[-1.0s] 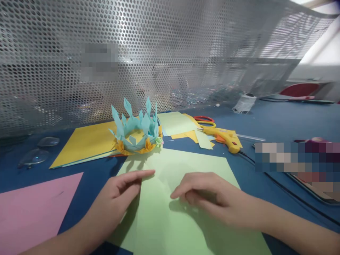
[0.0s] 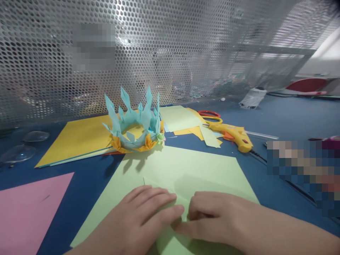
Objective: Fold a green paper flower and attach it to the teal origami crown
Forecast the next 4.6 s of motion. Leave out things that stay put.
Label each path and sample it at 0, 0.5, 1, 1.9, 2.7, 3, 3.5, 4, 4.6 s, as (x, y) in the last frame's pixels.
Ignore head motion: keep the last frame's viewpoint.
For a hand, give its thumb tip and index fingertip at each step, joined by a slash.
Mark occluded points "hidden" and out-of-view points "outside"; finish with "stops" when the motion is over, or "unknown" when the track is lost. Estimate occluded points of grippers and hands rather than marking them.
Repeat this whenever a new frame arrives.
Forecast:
light green folded paper: (175, 212) (176, 221) (184, 218) (185, 217) (184, 217) (183, 217) (182, 217) (178, 217) (173, 227)
left hand: (159, 232)/(184, 217) (165, 225)/(173, 227) (159, 221)/(183, 204) (149, 230)/(184, 234) (144, 233)/(180, 249) (147, 231)/(182, 239) (141, 232)/(182, 247) (141, 240)/(185, 246) (161, 233)/(182, 218)
right hand: outside/(174, 239) (185, 220)/(185, 224) (202, 226)/(183, 215) (206, 230)/(196, 246) (206, 225)/(192, 248) (204, 224)/(193, 248) (210, 223)/(191, 249) (205, 224)/(188, 244) (198, 239)/(175, 242)

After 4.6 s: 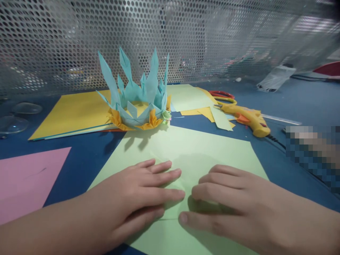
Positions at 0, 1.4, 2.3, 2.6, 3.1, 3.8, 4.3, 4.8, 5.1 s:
light green folded paper: (178, 205) (176, 204) (186, 199) (191, 197) (178, 201) (173, 203) (166, 197) (158, 209) (160, 229)
left hand: (164, 211)/(188, 198) (162, 210)/(192, 188) (145, 219)/(199, 218) (152, 223)/(194, 221) (140, 231)/(168, 233) (146, 232)/(166, 170) (165, 210)/(163, 193) (172, 232)/(150, 225) (172, 211)/(140, 230)
right hand: (206, 219)/(180, 220) (199, 219)/(169, 221) (228, 219)/(244, 244) (233, 220)/(232, 245) (220, 211)/(200, 225) (192, 232)/(165, 171) outside/(172, 180) (161, 251)/(175, 203) (160, 219)/(161, 200)

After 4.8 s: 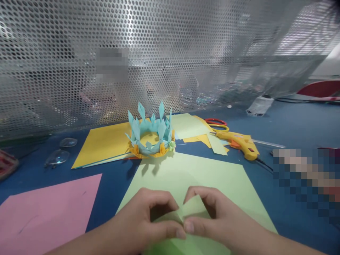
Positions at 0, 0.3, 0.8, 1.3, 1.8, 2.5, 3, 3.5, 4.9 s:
light green folded paper: (175, 218) (177, 231) (181, 232) (182, 231) (181, 231) (180, 229) (177, 224) (174, 215) (160, 230)
left hand: (185, 235)/(170, 231) (184, 220)/(164, 234) (183, 218)/(160, 235) (185, 220)/(183, 233) (182, 218)/(189, 225) (184, 224)/(189, 228) (187, 229)/(186, 234) (187, 223)/(184, 231) (183, 217)/(184, 220)
right hand: (180, 238)/(185, 214) (177, 223)/(176, 211) (178, 223)/(181, 218) (180, 215)/(181, 213) (183, 214)/(180, 213) (188, 217)/(181, 216) (191, 218)/(180, 217) (189, 217)/(183, 226) (191, 213)/(185, 216)

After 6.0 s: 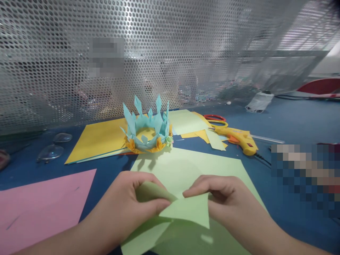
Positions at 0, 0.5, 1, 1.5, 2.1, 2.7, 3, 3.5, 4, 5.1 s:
light green folded paper: (157, 212) (159, 212) (159, 212) (159, 210) (159, 206) (159, 202) (159, 200) (156, 192) (161, 193) (165, 199)
light green paper strip: (191, 210) (187, 183) (187, 180) (188, 178) (188, 168) (194, 164) (194, 161) (208, 143) (215, 138) (214, 137)
left hand: (170, 203)/(169, 207) (172, 208)/(168, 207) (171, 205)/(167, 204) (170, 199)/(166, 201) (166, 196)/(161, 197) (166, 189)/(161, 192) (166, 186)/(160, 191) (163, 179)/(158, 184) (155, 183)/(165, 176) (155, 190)/(166, 179)
right hand: (189, 203)/(182, 201) (181, 213)/(184, 215) (182, 213)/(189, 217) (182, 212)/(191, 215) (184, 206)/(193, 212) (185, 202)/(195, 210) (185, 199)/(194, 209) (196, 159)/(197, 170) (210, 143)/(216, 150) (215, 137)/(208, 140)

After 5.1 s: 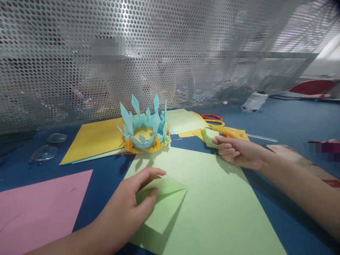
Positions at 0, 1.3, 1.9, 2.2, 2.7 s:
light green folded paper: (163, 198) (166, 209) (167, 208) (167, 209) (168, 199)
left hand: (153, 190)/(164, 178) (159, 191)/(166, 177) (160, 192)/(168, 178) (159, 191)/(164, 174) (152, 189)/(159, 196)
right hand: (212, 137)/(205, 139) (212, 140)/(210, 140) (212, 137)/(209, 138) (213, 136)/(213, 138) (196, 245)/(175, 232)

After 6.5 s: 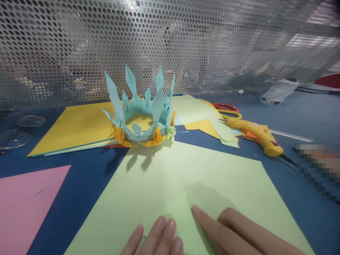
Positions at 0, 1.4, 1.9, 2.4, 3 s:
light green folded paper: hidden hidden hidden (178, 233) (182, 186)

